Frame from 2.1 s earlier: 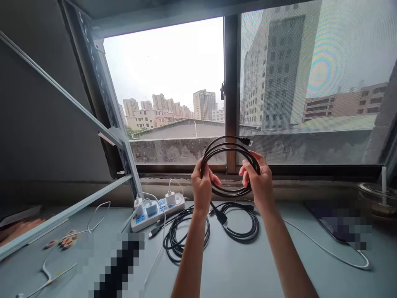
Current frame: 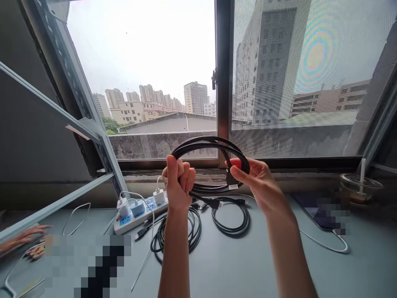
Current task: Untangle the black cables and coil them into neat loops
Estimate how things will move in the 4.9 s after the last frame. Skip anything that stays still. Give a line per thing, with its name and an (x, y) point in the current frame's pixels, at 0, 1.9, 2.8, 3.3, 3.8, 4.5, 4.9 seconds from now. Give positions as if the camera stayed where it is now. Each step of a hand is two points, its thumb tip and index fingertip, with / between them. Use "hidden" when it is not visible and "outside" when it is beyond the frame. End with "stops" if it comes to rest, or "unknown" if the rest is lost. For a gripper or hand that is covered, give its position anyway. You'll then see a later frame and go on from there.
black cable: (208, 164) (232, 212) (234, 221) stops
black cable: (177, 230) (177, 230) (177, 230) (179, 230) (180, 218) (183, 200) (201, 172)
left hand: (170, 156)/(177, 182) (225, 202)/(220, 199) (174, 200)/(166, 215) (202, 212)/(189, 220) unknown
right hand: (228, 171)/(225, 167) (236, 201)/(237, 201) (243, 200)/(240, 190) (256, 223)/(245, 199) (254, 236)/(241, 203) (234, 228)/(228, 212) (213, 227)/(205, 200)

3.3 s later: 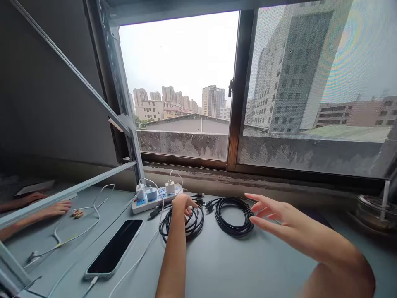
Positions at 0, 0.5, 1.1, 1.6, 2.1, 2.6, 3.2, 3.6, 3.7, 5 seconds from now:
black cable: (184, 217) (187, 207) (191, 189) (209, 166) (220, 162) (233, 152) (221, 176) (225, 171) (221, 168) (228, 168)
right hand: (252, 216)/(246, 197) (249, 227)/(242, 200) (232, 220)/(229, 208) (214, 213)/(210, 192) (270, 153)/(264, 170) (370, 169)/(347, 157) (216, 191)/(221, 156) (221, 177)/(228, 153) (216, 186)/(224, 155) (238, 159)/(243, 146)

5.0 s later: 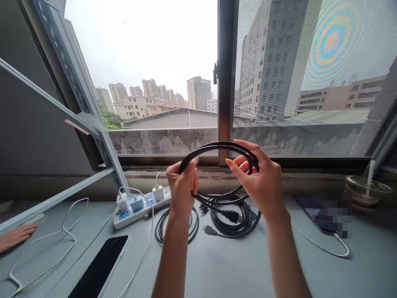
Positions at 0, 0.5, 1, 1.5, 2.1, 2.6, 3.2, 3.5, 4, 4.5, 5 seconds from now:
black cable: (220, 175) (243, 190) (250, 170) (214, 154) (215, 166) (206, 166) (227, 164) (237, 164) (228, 165) (213, 166) (225, 169)
left hand: (200, 159)/(189, 184) (225, 169)/(223, 185) unknown
right hand: (231, 160)/(236, 143) (253, 164)/(242, 144) (265, 187)/(274, 154) (230, 153)/(244, 136) (228, 161)/(236, 144) (224, 159)/(218, 150) (239, 150)/(235, 145) (248, 142)/(246, 141) (235, 153)/(240, 141) (230, 154)/(230, 160) (238, 158)/(235, 164)

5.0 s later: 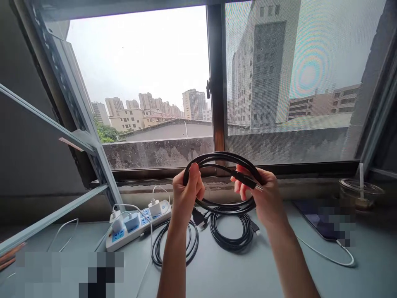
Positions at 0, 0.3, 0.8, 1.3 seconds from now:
black cable: (222, 182) (226, 187) (228, 198) (238, 209)
left hand: (198, 164)/(197, 189) (204, 162)/(201, 186) (219, 182)/(210, 194) (227, 215)/(227, 213)
right hand: (234, 171)/(232, 175) (230, 175)/(240, 151) (231, 172)/(231, 169) (235, 183)/(234, 179)

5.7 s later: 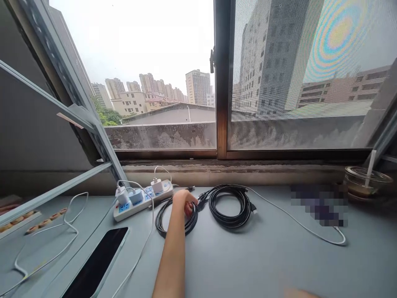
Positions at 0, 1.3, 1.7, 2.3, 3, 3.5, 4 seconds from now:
black cable: hidden (163, 169) (155, 170) (168, 152) (215, 164) (215, 161) (218, 197)

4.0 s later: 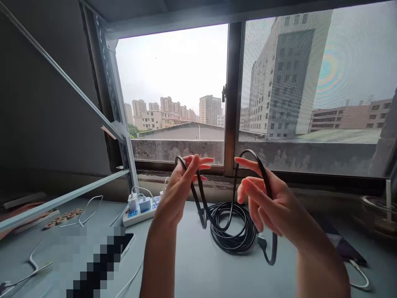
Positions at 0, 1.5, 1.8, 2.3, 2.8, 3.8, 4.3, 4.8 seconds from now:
black cable: (223, 199) (216, 208) (212, 221) (232, 198) (250, 214) (246, 211) (249, 190) (245, 194)
left hand: (200, 154)/(204, 158) (133, 159)/(168, 202) (149, 155)/(175, 207) (209, 157)/(219, 204) (225, 167)/(222, 181) (226, 174)/(230, 169) (189, 158)/(193, 162) (204, 159)/(205, 169)
right hand: (242, 183)/(237, 158) (266, 161)/(252, 160) (256, 166)/(242, 160) (224, 203)/(230, 164) (246, 179)/(248, 164) (246, 173)/(243, 163) (280, 160)/(283, 151) (263, 166)/(261, 152)

